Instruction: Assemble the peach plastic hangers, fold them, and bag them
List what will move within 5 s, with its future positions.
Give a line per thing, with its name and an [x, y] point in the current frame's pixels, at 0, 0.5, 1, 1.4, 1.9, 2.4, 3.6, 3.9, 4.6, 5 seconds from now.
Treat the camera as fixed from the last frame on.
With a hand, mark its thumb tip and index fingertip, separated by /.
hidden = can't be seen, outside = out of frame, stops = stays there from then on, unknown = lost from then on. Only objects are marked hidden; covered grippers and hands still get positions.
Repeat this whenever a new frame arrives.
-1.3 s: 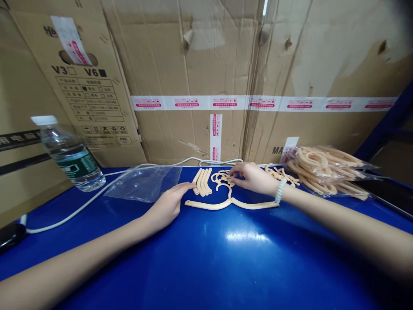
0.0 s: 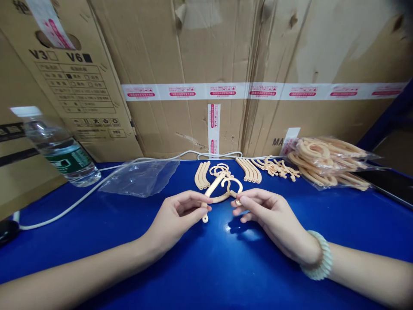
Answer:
peach plastic hanger hook: [234, 185] [244, 194] [231, 199] [231, 205] [234, 204] [232, 209] [219, 188] [215, 188] [212, 207] [214, 213]
peach plastic hanger arm: [212, 189] [193, 210] [192, 225] [193, 229] [194, 225] [194, 229] [195, 195] [193, 195] [199, 204] [201, 210]
peach plastic hanger arm: [256, 171] [256, 171] [256, 171] [256, 171] [256, 171] [256, 171] [253, 169] [241, 180] [246, 194] [241, 204]
left hand: [211, 210]/[210, 203] [215, 221]/[206, 219] [216, 226]/[209, 235] [217, 231]/[208, 241] [220, 234]/[207, 240] [218, 234]/[211, 242] [220, 218]/[210, 208] [219, 217]/[209, 207] [222, 229]/[217, 222] [225, 237]/[220, 229]
right hand: [239, 198]/[237, 200] [231, 214]/[234, 216] [227, 220]/[230, 221] [224, 226]/[232, 228] [226, 224]/[233, 227] [224, 227]/[230, 231] [247, 173]/[243, 176] [250, 181]/[240, 178] [231, 218]/[232, 205] [229, 227]/[228, 210]

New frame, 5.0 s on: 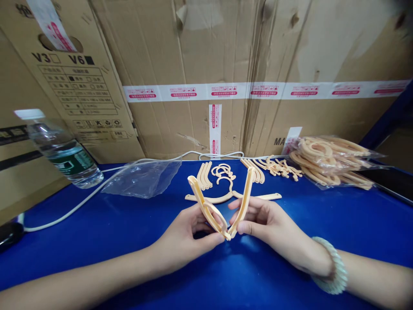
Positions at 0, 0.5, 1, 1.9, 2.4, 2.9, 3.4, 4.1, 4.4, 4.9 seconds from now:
peach plastic hanger hook: [218, 214] [218, 215] [225, 207] [226, 186] [228, 193] [227, 184] [227, 182] stops
peach plastic hanger arm: [205, 211] [205, 211] [205, 209] [202, 208] [211, 217] [210, 209] [210, 205] stops
peach plastic hanger arm: [245, 204] [246, 205] [249, 207] [252, 207] [257, 215] [255, 207] [255, 206] [254, 200] stops
left hand: [229, 238]/[224, 230] [230, 238]/[224, 230] [230, 237]/[221, 229] [184, 183]/[181, 187] [206, 224]/[213, 228] [204, 221]/[215, 212] [200, 220]/[215, 210] [204, 222]/[215, 212] [204, 223]/[217, 208] [204, 223]/[215, 208]
right hand: [233, 227]/[231, 210] [231, 233]/[233, 222] [229, 237]/[232, 228] [271, 199]/[272, 198] [267, 214]/[274, 213] [265, 204]/[270, 204] [261, 204]/[261, 196] [259, 200]/[259, 200] [261, 198]/[255, 194] [259, 200]/[257, 198]

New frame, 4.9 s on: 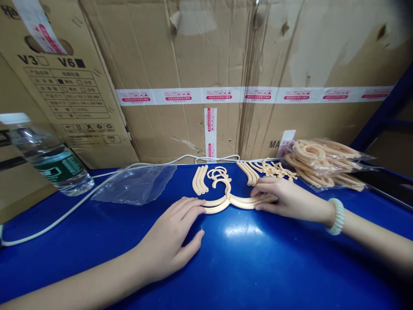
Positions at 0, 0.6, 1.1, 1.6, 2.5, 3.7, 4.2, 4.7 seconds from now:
peach plastic hanger hook: [219, 170] [219, 170] [219, 170] [219, 170] [219, 170] [219, 170] [219, 171] [216, 156]
left hand: [200, 231]/[210, 214] [201, 230]/[209, 210] [199, 228]/[209, 213] [192, 223]/[185, 250] [186, 252]/[187, 257] [190, 195]/[201, 197] [189, 187]/[197, 191] [193, 180]/[201, 184]
right hand: [256, 205]/[254, 202] [259, 205]/[254, 203] [258, 214]/[263, 216] [249, 242]/[266, 242] [249, 241]/[265, 245] [247, 237]/[266, 239] [220, 174]/[222, 171] [220, 162]/[220, 162]

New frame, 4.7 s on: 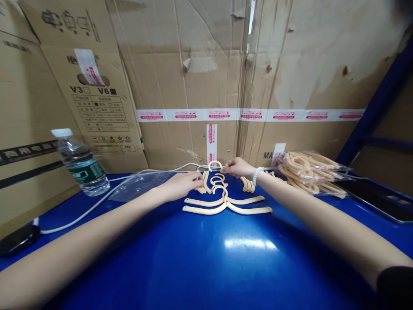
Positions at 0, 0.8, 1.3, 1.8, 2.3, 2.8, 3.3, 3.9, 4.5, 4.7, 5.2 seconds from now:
peach plastic hanger hook: [216, 164] [239, 201] [232, 192] [231, 195] [234, 196] [228, 200] [216, 197] [215, 198] [215, 202] [213, 204] [215, 209]
peach plastic hanger arm: [199, 179] [220, 199] [203, 204] [205, 207] [205, 208] [210, 204] [205, 201] stops
peach plastic hanger arm: [252, 184] [252, 184] [252, 184] [252, 184] [252, 184] [252, 184] [252, 184] [246, 178] [226, 188] [231, 180] [237, 198]
left hand: [196, 184]/[203, 188] [219, 220]/[214, 204] [216, 216]/[208, 214] [217, 218]/[212, 221] [221, 222]/[217, 221] [223, 221]/[219, 204] [223, 220]/[213, 207] [221, 223]/[213, 207] [222, 222]/[215, 210] stops
right hand: [219, 169]/[220, 169] [226, 211]/[228, 213] [227, 210]/[229, 216] [225, 213]/[232, 216] [223, 219]/[232, 216] [223, 217]/[228, 224] [241, 187]/[239, 187] [245, 180]/[241, 180] [237, 194]/[239, 188] [236, 202]/[236, 184] [226, 216]/[224, 209]

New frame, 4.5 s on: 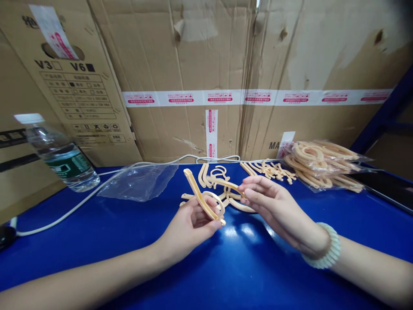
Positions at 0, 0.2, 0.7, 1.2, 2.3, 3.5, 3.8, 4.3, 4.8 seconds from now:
peach plastic hanger hook: [215, 201] [214, 204] [215, 210] [216, 204] [214, 166] [226, 183] stops
peach plastic hanger arm: [200, 200] [200, 200] [201, 202] [202, 201] [187, 186] [206, 213] stops
peach plastic hanger arm: [229, 184] [235, 174] [242, 196] [245, 200] [249, 191] [250, 209] stops
left hand: [224, 224]/[216, 209] [226, 224]/[217, 212] [226, 226]/[217, 211] [227, 227]/[218, 213] [203, 193]/[198, 190] [203, 214]/[205, 216] [202, 210]/[209, 206] [202, 208]/[202, 214] [203, 208]/[209, 208]
right hand: [243, 191]/[244, 183] [241, 201]/[240, 178] [229, 219]/[226, 209] [229, 225]/[227, 216] [249, 197]/[252, 190] [254, 210]/[249, 197] [254, 207]/[243, 189] [254, 209]/[244, 192] [257, 211]/[246, 198]

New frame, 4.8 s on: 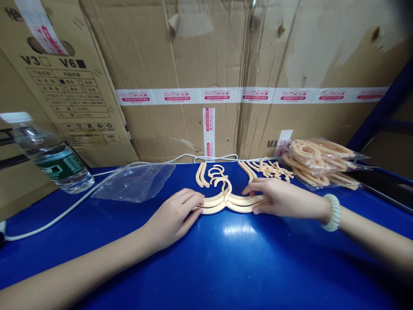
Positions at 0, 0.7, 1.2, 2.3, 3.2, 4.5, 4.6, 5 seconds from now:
left hand: [200, 209]/[207, 209] [200, 209]/[204, 212] [200, 209]/[205, 211] [201, 213]/[200, 220] [174, 198]/[178, 199] [180, 194]/[169, 217] [180, 194]/[169, 218] [176, 192]/[173, 215]
right hand: [255, 211]/[244, 198] [260, 210]/[254, 204] [266, 209]/[263, 204] [239, 266]/[253, 259] [238, 265]/[251, 264] stops

